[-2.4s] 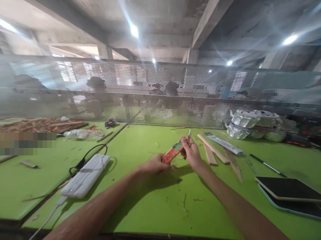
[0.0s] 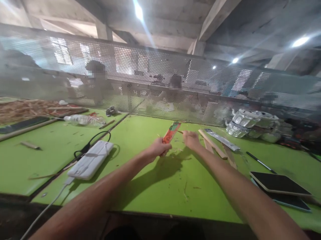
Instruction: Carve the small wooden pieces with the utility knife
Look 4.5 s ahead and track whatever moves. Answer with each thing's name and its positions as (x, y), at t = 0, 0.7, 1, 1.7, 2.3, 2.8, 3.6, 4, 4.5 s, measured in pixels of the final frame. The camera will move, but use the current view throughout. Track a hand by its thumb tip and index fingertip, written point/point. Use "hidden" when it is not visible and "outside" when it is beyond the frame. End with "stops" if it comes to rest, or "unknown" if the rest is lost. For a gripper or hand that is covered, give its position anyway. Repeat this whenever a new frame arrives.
wooden stick with red and green printed face: (170, 135) (169, 140) (167, 138) (168, 138) (169, 139) (175, 144) stops
utility knife: (184, 133) (179, 140) (177, 137) (186, 138) (177, 142) (190, 135) (183, 140) stops
left hand: (171, 149)/(168, 147) (171, 152)/(168, 151) (170, 149)/(166, 149) (170, 149)/(166, 149) (170, 151)/(170, 148) (172, 156)/(171, 153) (166, 153)/(166, 152) (166, 154)/(166, 153) (168, 156)/(167, 154)
right hand: (186, 132)/(185, 135) (181, 138)/(180, 143) (179, 134)/(179, 138) (184, 138)/(184, 143) (180, 140)/(179, 144) (192, 139)/(191, 141) (187, 138)/(185, 141) stops

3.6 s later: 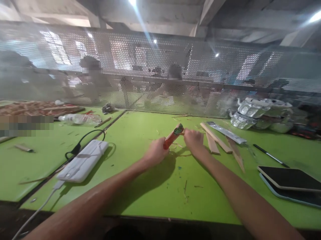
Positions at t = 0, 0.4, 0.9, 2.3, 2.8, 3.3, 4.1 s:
wooden stick with red and green printed face: (172, 138) (172, 139) (172, 140) (172, 138) (175, 142) (176, 151) (171, 140)
utility knife: (184, 135) (183, 134) (184, 135) (181, 138) (187, 134) (198, 132) (184, 135)
left hand: (165, 150)/(165, 149) (166, 151)/(165, 149) (167, 153)/(166, 151) (173, 143)/(169, 147) (174, 146)/(172, 152) (178, 154)/(171, 159) (172, 145)/(166, 149)
right hand: (188, 133)/(186, 136) (188, 133)/(186, 137) (190, 134)/(188, 138) (186, 135)/(185, 138) (193, 134)/(191, 136) (198, 136)/(198, 138) (190, 135)/(187, 136)

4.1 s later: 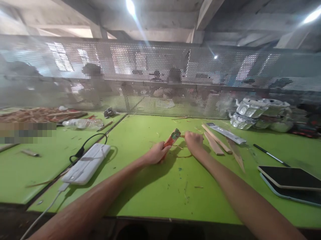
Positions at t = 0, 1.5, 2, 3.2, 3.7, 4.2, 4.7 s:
wooden stick with red and green printed face: (171, 141) (172, 138) (172, 141) (168, 139) (168, 138) (165, 135) (168, 135)
utility knife: (184, 137) (182, 137) (185, 135) hidden hidden (219, 145) (184, 128)
left hand: (172, 146)/(166, 151) (173, 143)/(168, 148) (172, 145)/(169, 151) (172, 142)/(166, 147) (171, 142)/(166, 146) (171, 139)/(165, 144) (175, 148)/(166, 148)

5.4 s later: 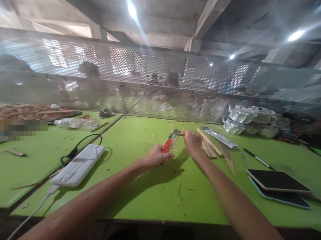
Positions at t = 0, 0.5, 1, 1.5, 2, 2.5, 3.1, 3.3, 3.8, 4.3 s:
wooden stick with red and green printed face: (170, 143) (162, 136) (165, 139) (162, 140) (174, 146) (164, 141) (167, 141) (167, 142) (166, 145) (161, 144)
utility knife: (183, 135) (191, 136) (177, 140) (178, 141) (193, 133) (169, 143) (170, 144) (172, 143) (173, 142) (168, 139)
left hand: (175, 157)/(166, 159) (170, 148)/(161, 150) (166, 143)/(168, 145) (169, 148)/(171, 146) (176, 161)/(177, 153) (172, 152)/(168, 152) (173, 148)/(167, 151) (173, 149)/(168, 152) (169, 149)/(166, 155) (167, 147)/(161, 152)
right hand: (186, 131)/(186, 137) (183, 132)/(188, 141) (165, 141)/(166, 143) (170, 144)/(170, 145) (180, 135)/(179, 133) (171, 142)/(171, 149) (175, 141)/(173, 144) (176, 141)/(173, 146) (175, 142)/(178, 146) (169, 140)/(170, 143)

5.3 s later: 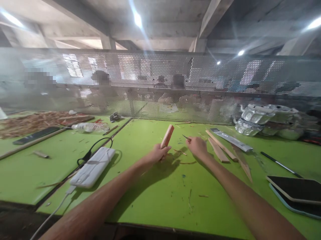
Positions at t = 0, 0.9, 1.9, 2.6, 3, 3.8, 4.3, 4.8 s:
wooden stick with red and green printed face: (166, 139) (171, 144) (176, 151) (173, 145) (173, 147) (175, 148) (170, 141) (170, 142)
utility knife: (188, 139) (175, 148) (183, 142) (185, 140) (179, 142) (196, 135) (176, 148) (175, 148)
left hand: (173, 147)/(166, 150) (180, 157)/(174, 155) (187, 163)/(177, 159) (183, 155)/(175, 155) (182, 158)/(174, 157) (185, 160)/(175, 160) (181, 152)/(177, 151) (183, 155)/(173, 154)
right hand: (189, 141)/(186, 144) (176, 146)/(178, 150) (188, 141)/(186, 147) (186, 141)/(185, 143) (186, 142)/(185, 146) (200, 137)/(199, 139) (177, 148)/(177, 151) (178, 147)/(178, 151)

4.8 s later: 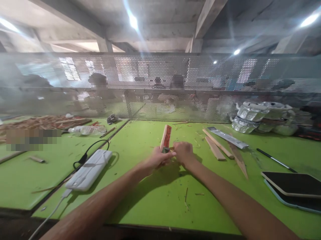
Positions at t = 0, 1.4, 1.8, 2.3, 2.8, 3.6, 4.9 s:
wooden stick with red and green printed face: (166, 141) (175, 150) (163, 139) (165, 142) (171, 146) (166, 140) (167, 142)
utility knife: (172, 148) (185, 137) (183, 134) (176, 142) (183, 139) (187, 137) (178, 142)
left hand: (179, 154)/(169, 153) (187, 168)/(177, 164) (175, 149)/(166, 148) (176, 148)/(167, 151) (180, 153)/(172, 154) (176, 147)/(167, 150) (179, 153)/(171, 154)
right hand: (175, 147)/(176, 150) (187, 137)/(186, 139) (182, 135)/(180, 139) (180, 140)/(180, 145) (186, 140)/(186, 142) (187, 138)/(186, 139) (182, 141)/(181, 143)

